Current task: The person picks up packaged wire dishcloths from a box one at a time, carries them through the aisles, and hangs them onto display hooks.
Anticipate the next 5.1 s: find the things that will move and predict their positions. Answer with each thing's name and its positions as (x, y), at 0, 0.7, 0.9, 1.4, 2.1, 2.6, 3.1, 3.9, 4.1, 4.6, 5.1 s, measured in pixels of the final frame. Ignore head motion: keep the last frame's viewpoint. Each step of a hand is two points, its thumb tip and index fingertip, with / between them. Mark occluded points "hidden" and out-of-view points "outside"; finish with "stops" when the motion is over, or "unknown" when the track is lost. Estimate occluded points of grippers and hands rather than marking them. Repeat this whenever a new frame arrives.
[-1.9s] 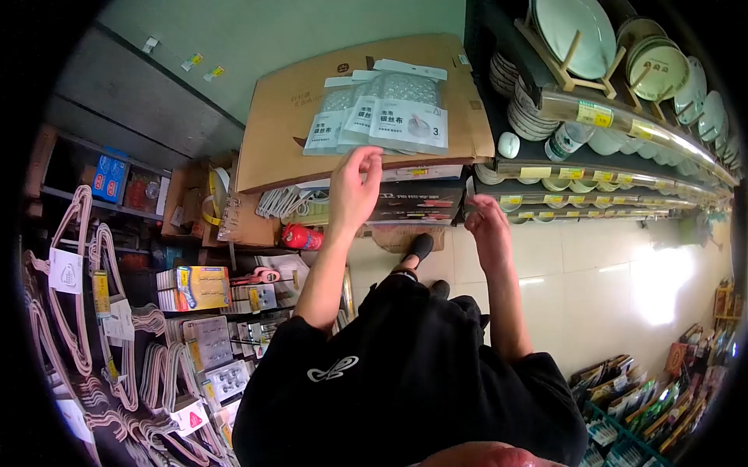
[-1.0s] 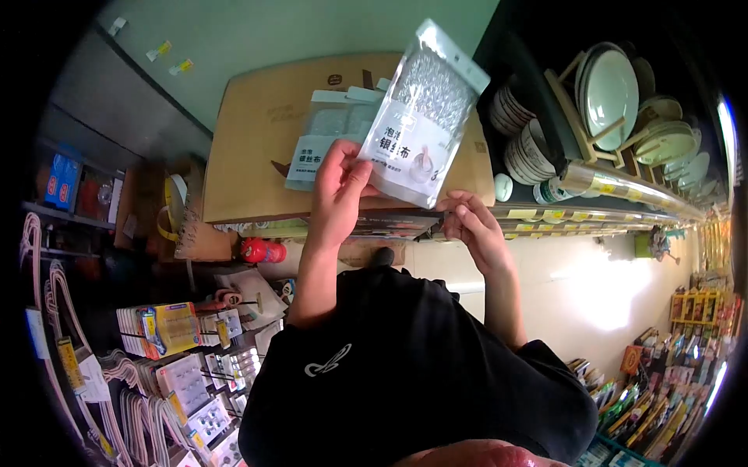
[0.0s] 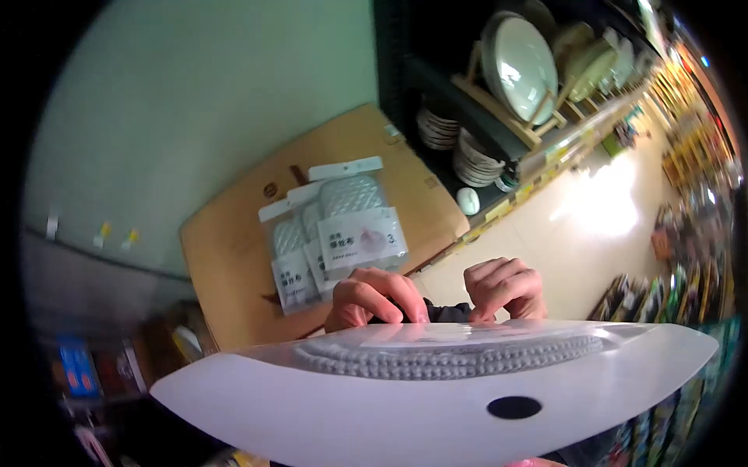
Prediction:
packaged silver wire dishcloth: (444, 368) (504, 270) (526, 243) (652, 320) (655, 398) (685, 383) (698, 357) (679, 426) hidden hidden hidden
left hand: (386, 330)/(393, 322) (433, 291)/(429, 298) (389, 304)/(443, 315) (557, 390)/(596, 352) (624, 405)/(630, 394) (672, 368)/(676, 372) (680, 337)/(683, 347) (679, 387)/(677, 397) (667, 421)/(664, 427) outside outside
right hand: (487, 330)/(479, 319) (519, 346)/(527, 314) (534, 373)/(542, 312) (623, 421)/(634, 385) (619, 454)/(639, 426) (654, 415)/(666, 403) (681, 378)/(683, 379) (662, 418)/(666, 424) (648, 448)/(651, 451) outside unknown

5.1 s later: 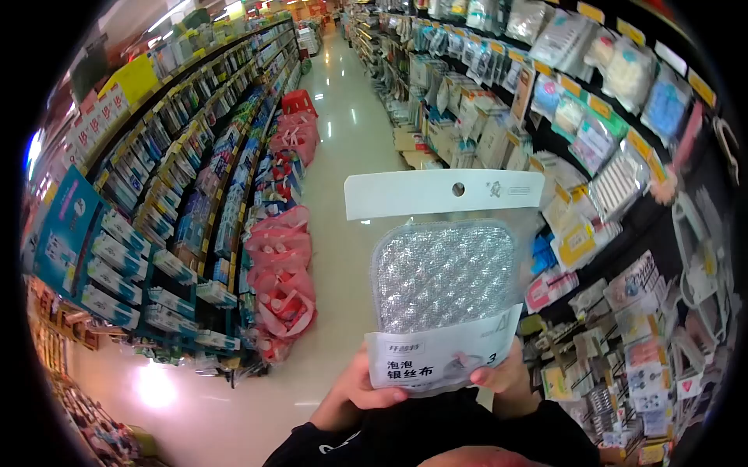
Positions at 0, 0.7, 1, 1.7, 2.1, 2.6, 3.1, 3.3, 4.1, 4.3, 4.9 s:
packaged silver wire dishcloth: (446, 283) (322, 194) (353, 161) (442, 106) (419, 99) (363, 81) (351, 80) (362, 74) (405, 59) (403, 57) (383, 48)
left hand: (401, 392)/(414, 359) (296, 271)/(310, 248) (330, 225)/(343, 205) (431, 130)/(433, 130) (412, 119)/(413, 120) (353, 102)/(354, 99) (344, 97)/(345, 96) (355, 90)/(355, 89) (387, 19)/(382, 22) (385, 20)/(379, 23) (352, 45)/(356, 47)
right hand: (471, 381)/(463, 329) (355, 263)/(352, 224) (385, 207)/(377, 191) (469, 131)/(463, 129) (444, 113)/(438, 118) (379, 93)/(380, 98) (367, 87)/(368, 91) (378, 79)/(378, 83) (420, 62)/(417, 66) (416, 60)/(414, 63) (392, 51)/(395, 53)

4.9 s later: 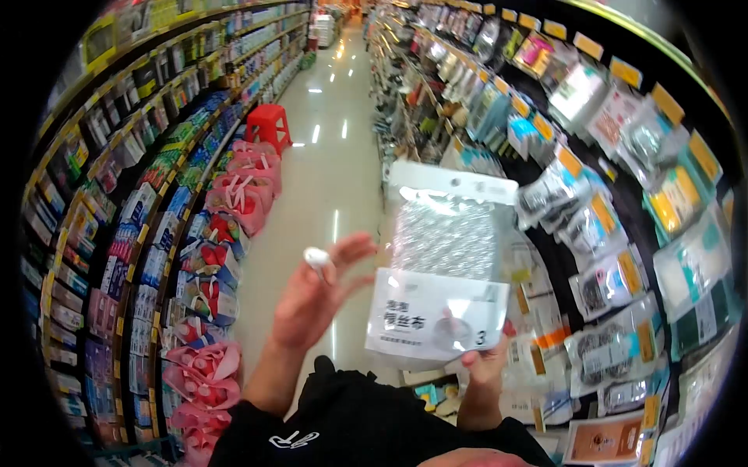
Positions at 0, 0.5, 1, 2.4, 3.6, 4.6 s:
packaged silver wire dishcloth: (443, 264) (317, 222) (318, 202) (398, 195) (411, 179) (431, 198)
small white earbud: (317, 259) (263, 226) (283, 202) (366, 185) (389, 162) (420, 172)
left hand: (316, 269)/(337, 281) (262, 234)/(274, 236) (279, 210)/(288, 214) (364, 188)/(367, 198) (388, 164)/(388, 170) (419, 171)/(420, 179)
right hand: (475, 360)/(474, 308) (340, 288)/(336, 278) (336, 257)/(333, 255) (412, 226)/(407, 228) (428, 185)/(425, 192) (445, 207)/(441, 214)

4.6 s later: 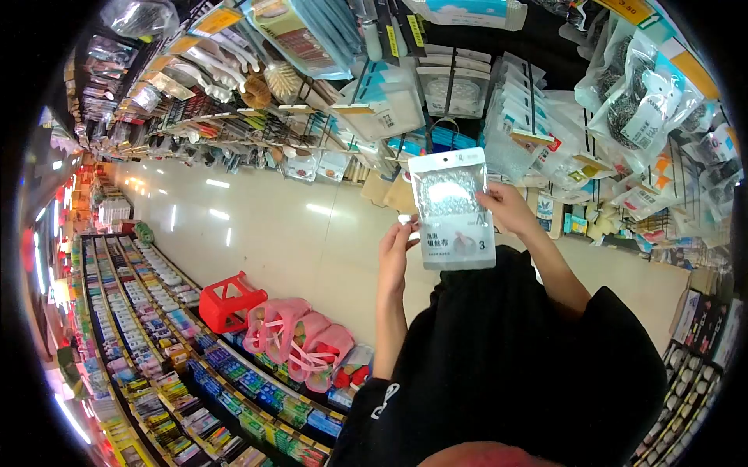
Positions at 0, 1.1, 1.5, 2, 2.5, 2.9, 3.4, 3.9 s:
packaged silver wire dishcloth: (453, 210) (450, 130) (450, 115) (457, 108) stops
small white earbud: (404, 219) (407, 128) (420, 117) (432, 138) hidden hidden hidden hidden
left hand: (406, 225)/(417, 223) (404, 132)/(413, 138) (417, 123)/(423, 131) (430, 144)/(430, 149) (378, 153)/(397, 153) (225, 167)/(236, 159) (266, 275)/(250, 290) outside/(627, 460)
right hand: (478, 196)/(480, 202) (476, 126)/(478, 134) (474, 117)/(475, 123) (475, 157)/(482, 160) (478, 200)/(479, 200) (495, 238)/(492, 239) (515, 246)/(513, 246) (545, 291)/(543, 289)

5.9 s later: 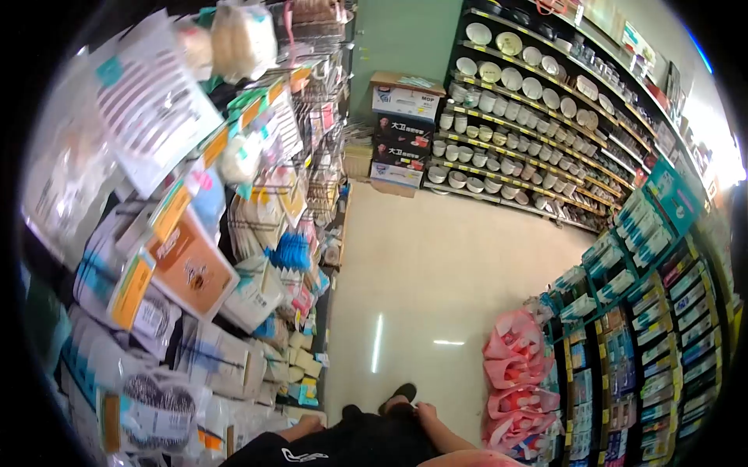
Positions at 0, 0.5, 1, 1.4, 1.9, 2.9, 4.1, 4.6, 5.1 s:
left hand: (324, 420)/(322, 425) (354, 362)/(353, 367) (412, 298)/(413, 302) (369, 297)/(370, 301) (373, 248)/(374, 250) (362, 233)/(361, 235) (407, 106)/(409, 109) (413, 87)/(414, 88) (436, 81)/(436, 82)
right hand: (416, 404)/(416, 406) (439, 356)/(438, 359) (471, 343)/(470, 343) (459, 309)/(457, 310) (438, 261)/(436, 265) (429, 223)/(429, 224) (427, 118)/(423, 120) (421, 82)/(417, 86) (450, 81)/(444, 82)

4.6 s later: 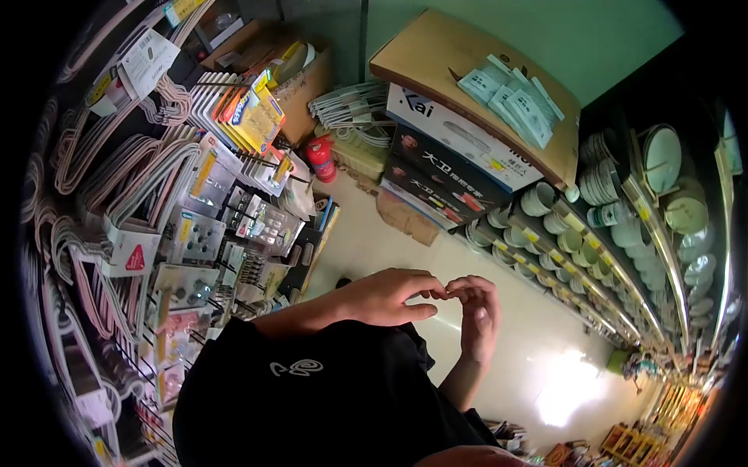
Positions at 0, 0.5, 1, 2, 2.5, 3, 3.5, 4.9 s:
packaged silver wire dishcloth: (529, 112) (529, 112) (529, 112) (545, 142) (548, 240) (466, 378) (398, 432) outside
left hand: (433, 311)/(444, 297) (564, 249)/(563, 240) (551, 163)/(550, 157) (544, 119)/(550, 109) (554, 215)/(558, 221) (490, 363)/(486, 365) (421, 430)/(415, 423) outside
right hand: (481, 310)/(469, 279) (600, 275)/(585, 248) (594, 222)/(581, 204) (564, 148)/(557, 152) (555, 242)/(550, 243) (457, 377)/(459, 369) (378, 423)/(385, 420) outside

